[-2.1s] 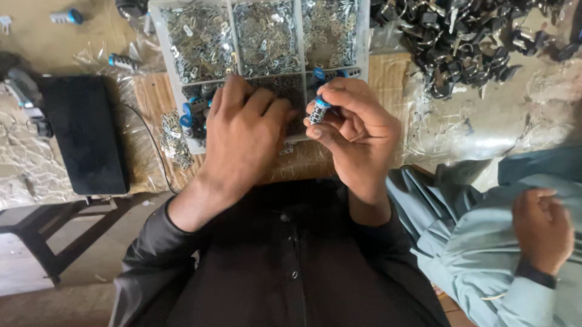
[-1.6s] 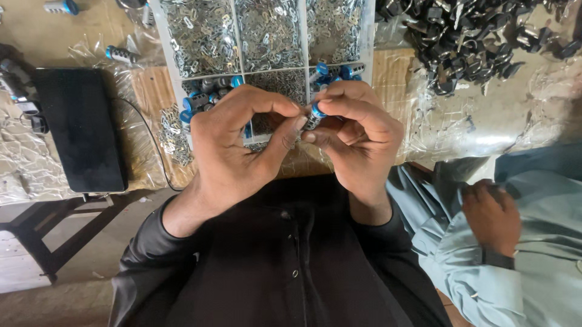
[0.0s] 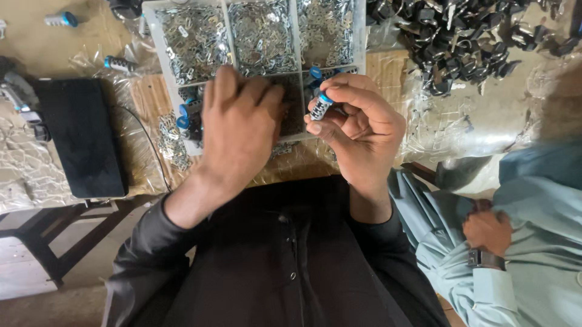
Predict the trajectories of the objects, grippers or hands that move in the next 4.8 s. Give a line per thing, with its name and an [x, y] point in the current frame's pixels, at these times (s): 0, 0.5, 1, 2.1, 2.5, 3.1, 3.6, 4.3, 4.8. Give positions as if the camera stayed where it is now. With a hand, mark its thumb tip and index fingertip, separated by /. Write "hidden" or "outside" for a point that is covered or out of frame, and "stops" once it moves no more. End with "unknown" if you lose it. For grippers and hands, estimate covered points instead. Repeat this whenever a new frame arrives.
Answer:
grey lock cylinder with blue cap: [321, 106] [323, 111] [317, 114] [315, 121] [316, 115] [366, 202] [367, 202] [400, 155] [374, 202]
left hand: [276, 103]/[277, 98] [285, 96]/[285, 92] [303, 117]/[301, 110] [299, 124]/[298, 116] [282, 110]/[282, 96] [442, 87]/[402, 89] [356, 123]/[360, 111] [330, 174]/[335, 166] [279, 187]/[287, 185]
right hand: [311, 125]/[331, 99] [311, 128]/[332, 101] [306, 125]/[326, 111] [300, 132]/[325, 114] [303, 130]/[326, 105] [356, 212]/[376, 197] [355, 211]/[376, 198] [389, 166]/[417, 149] [369, 215]/[387, 194]

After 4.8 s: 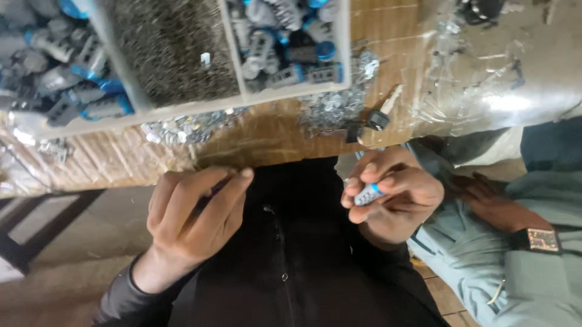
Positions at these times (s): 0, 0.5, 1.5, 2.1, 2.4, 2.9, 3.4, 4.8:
grey lock cylinder with blue cap: [367, 194] [282, 198] [291, 213] [285, 200] [282, 214] [317, 203] [282, 196] [315, 210]
left hand: [236, 173]/[244, 172] [129, 166]/[115, 151] [200, 198]/[210, 194] [257, 211]/[265, 203] [274, 210]/[272, 188] [251, 184]/[255, 177] [273, 207]/[263, 199] [275, 167]/[269, 158]
right hand: [359, 212]/[386, 184] [276, 216]/[285, 184] [285, 228]/[295, 196] [280, 213]/[280, 187] [291, 226]/[286, 200] [312, 225]/[324, 189] [281, 217]/[288, 183] [308, 230]/[322, 198]

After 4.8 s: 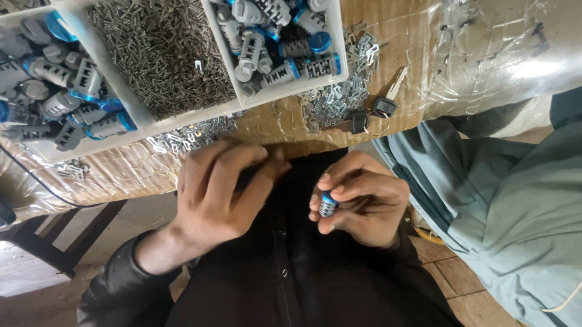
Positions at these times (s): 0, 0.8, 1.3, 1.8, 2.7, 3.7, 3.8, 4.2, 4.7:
grey lock cylinder with blue cap: [327, 204] [276, 216] [293, 199] [284, 194] [343, 205] [296, 188] [283, 196] [236, 238] [252, 241]
left hand: [283, 164]/[277, 156] [266, 234]/[256, 200] [225, 169]/[221, 166] [272, 200]/[260, 201] [321, 158]/[317, 112] [268, 218]/[267, 209] [254, 226]/[253, 222] [217, 262]/[210, 258] [226, 275]/[220, 234]
right hand: [323, 225]/[333, 193] [288, 240]/[275, 205] [293, 218]/[298, 175] [284, 220]/[285, 183] [344, 224]/[347, 191] [296, 205]/[299, 173] [282, 213]/[282, 179] [253, 260]/[232, 227] [264, 260]/[244, 225]

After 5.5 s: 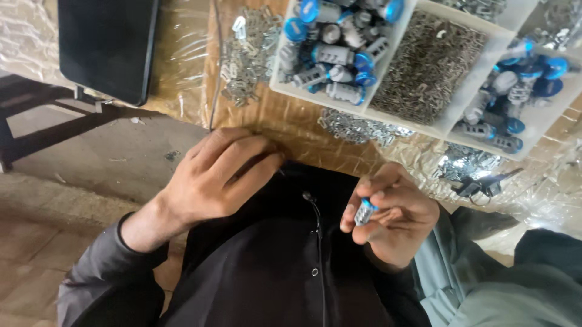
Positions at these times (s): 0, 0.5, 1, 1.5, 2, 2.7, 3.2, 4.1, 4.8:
grey lock cylinder with blue cap: [365, 212] [351, 200] [360, 209] [378, 227] [516, 257] hidden hidden hidden hidden
pair of black-headed keys on a ring: [481, 186] [481, 186] [481, 186] [481, 186] [480, 184] [373, 248] hidden hidden hidden
grey lock cylinder with blue cap: hidden hidden hidden hidden hidden hidden [489, 80] [515, 102] [489, 110]
left hand: [265, 169]/[277, 157] [329, 195]/[340, 190] [343, 214]/[355, 215] [366, 243]/[397, 248] [442, 194]/[463, 188] [378, 262]/[413, 257] outside [386, 90]/[410, 78] [464, 98]/[493, 78]
right hand: [361, 240]/[374, 198] [343, 223]/[361, 189] [348, 228]/[370, 196] [367, 250]/[388, 217] [517, 266]/[521, 248] [379, 226]/[382, 206] [486, 99]/[507, 75] [547, 103]/[549, 70] [449, 133]/[515, 101]

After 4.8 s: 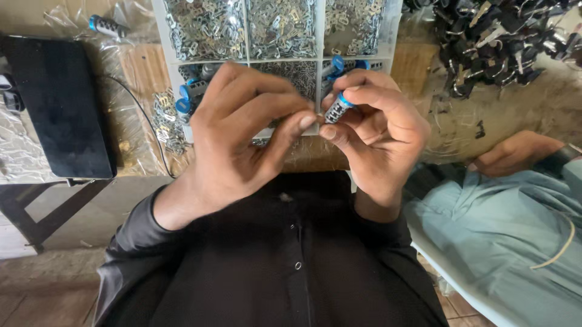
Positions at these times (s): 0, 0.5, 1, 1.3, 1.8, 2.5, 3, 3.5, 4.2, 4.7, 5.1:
grey lock cylinder with blue cap: [338, 107] [328, 117] [324, 120] [320, 120] [314, 115] [310, 132] [344, 98] [335, 107] [333, 106] [325, 111] [322, 115]
left hand: [308, 110]/[307, 100] [311, 116]/[305, 105] [309, 116]/[298, 103] [306, 120]/[295, 111] [300, 124]/[293, 105] [292, 139]/[284, 125] [283, 99]/[295, 78] [302, 95]/[310, 80] [301, 113]/[299, 100] [309, 115]/[300, 95] [307, 115]/[296, 100]
right hand: [322, 129]/[349, 97] [322, 131]/[343, 107] [316, 131]/[335, 111] [311, 132]/[333, 111] [311, 127]/[324, 112] [305, 134]/[324, 129] [331, 117]/[358, 78] [320, 125]/[349, 99] [317, 125]/[346, 102] [308, 129]/[335, 104] [304, 128]/[331, 108]

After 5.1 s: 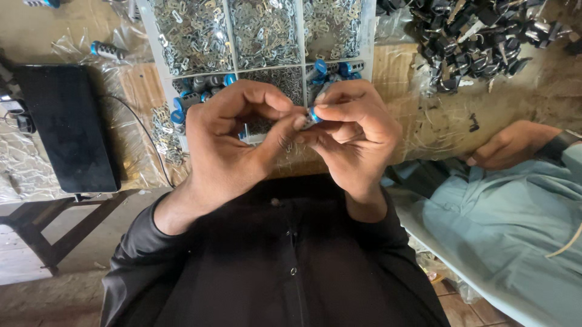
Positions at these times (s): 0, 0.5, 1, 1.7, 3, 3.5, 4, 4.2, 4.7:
grey lock cylinder with blue cap: [311, 118] [313, 127] [351, 145] [350, 196] [345, 208] [383, 172] [334, 213] [314, 219] [287, 224]
pair of black-headed keys on a ring: hidden hidden hidden hidden [336, 197] [370, 155] stops
left hand: [295, 118]/[284, 104] [292, 130]/[285, 118] [282, 130]/[292, 119] outside [311, 217]/[327, 207] [333, 175]/[349, 159] [266, 188]/[279, 182] [240, 189]/[250, 181] [224, 176]/[193, 150]
right hand: [296, 132]/[318, 110] [302, 136]/[327, 119] [343, 163]/[362, 139] [338, 204]/[357, 190] [339, 219]/[353, 200] [370, 182]/[396, 167] [328, 231]/[340, 205] [310, 235]/[316, 210] [288, 236]/[290, 213]

